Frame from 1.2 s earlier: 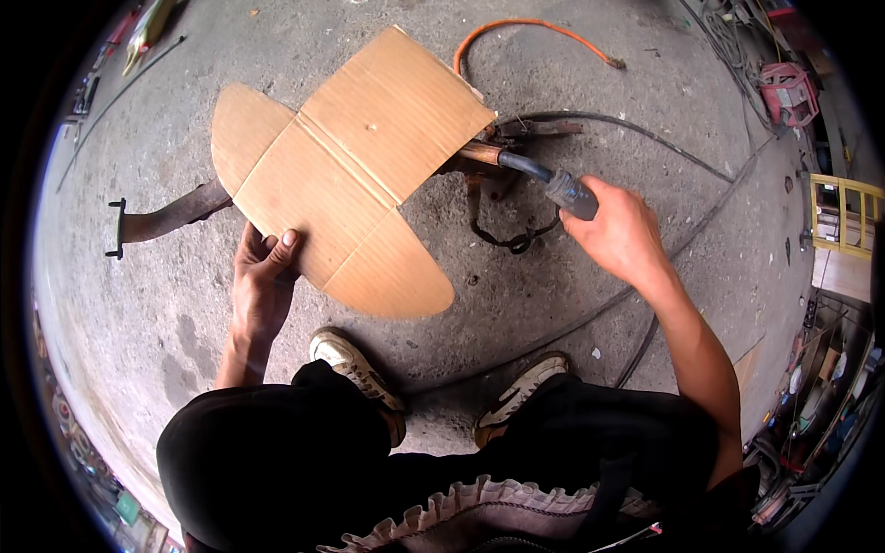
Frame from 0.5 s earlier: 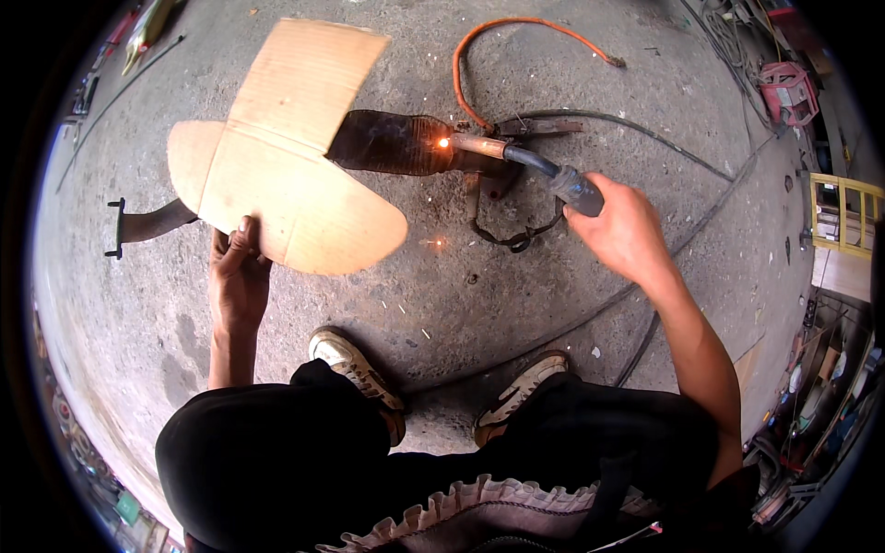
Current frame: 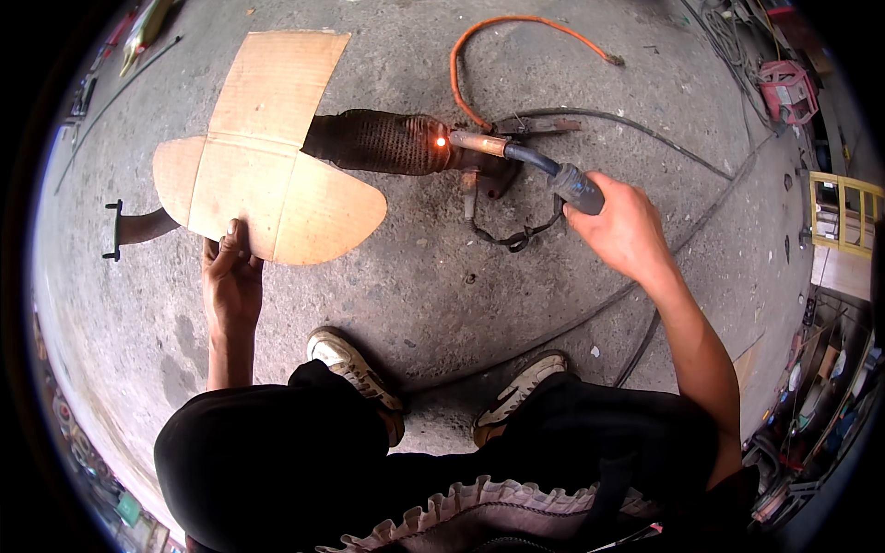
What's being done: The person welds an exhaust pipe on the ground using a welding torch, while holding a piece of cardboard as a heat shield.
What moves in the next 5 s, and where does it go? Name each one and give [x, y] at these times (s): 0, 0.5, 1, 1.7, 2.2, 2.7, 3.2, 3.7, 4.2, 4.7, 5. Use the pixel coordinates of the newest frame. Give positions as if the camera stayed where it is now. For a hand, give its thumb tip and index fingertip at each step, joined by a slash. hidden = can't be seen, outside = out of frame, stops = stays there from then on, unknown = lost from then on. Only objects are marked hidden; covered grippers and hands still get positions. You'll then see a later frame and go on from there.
brown cardboard piece: [263, 155] [236, 154] [244, 162] [248, 185] [248, 185] [248, 185] [247, 195] [263, 183] [288, 218] [151, 126] [219, 110]
welding torch with copper nozzle: [539, 162] [548, 159] [554, 143] [553, 151] [535, 168] [542, 173] [550, 180] [557, 189] [554, 161] [540, 156] [530, 169]
left hand: [230, 232]/[226, 210] [209, 228]/[204, 209] [231, 248]/[243, 276] unknown
right hand: [575, 210]/[584, 192] [574, 207]/[584, 188] [576, 190]/[587, 175] [582, 194]/[593, 182] [565, 210]/[572, 189] [567, 210]/[575, 193] [571, 216]/[580, 203] [575, 229]/[591, 213] [571, 215]/[581, 200] [570, 205]/[570, 195] [564, 211]/[564, 200]

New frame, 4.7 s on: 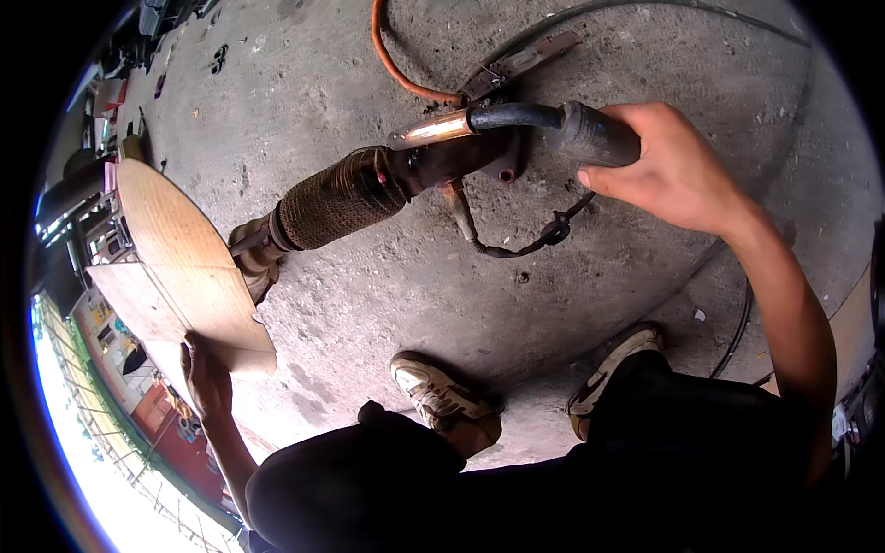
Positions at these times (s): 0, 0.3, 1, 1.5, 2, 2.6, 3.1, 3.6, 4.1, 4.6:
brown cardboard piece: [173, 276] [209, 237] [229, 290] [238, 289] [291, 297] [266, 286] [273, 282] [281, 296] [258, 298] [255, 303]
welding torch with copper nozzle: [526, 116] [521, 140] [493, 87] [489, 104] [481, 111] [495, 108] [479, 104] stops
left hand: [190, 342]/[194, 327] [217, 319]/[211, 295] [254, 345]/[258, 320] [251, 337]/[259, 317] [292, 315]/[316, 300] [280, 318]/[295, 308] [286, 316]/[300, 305] [294, 314]/[317, 303] [272, 318]/[289, 306] [270, 322]/[288, 313]
right hand: [595, 175]/[596, 152] [588, 190]/[591, 163] [570, 171]/[597, 142] [576, 186]/[603, 157] [573, 190]/[600, 160] [586, 192]/[610, 159] [572, 184]/[602, 149] stops

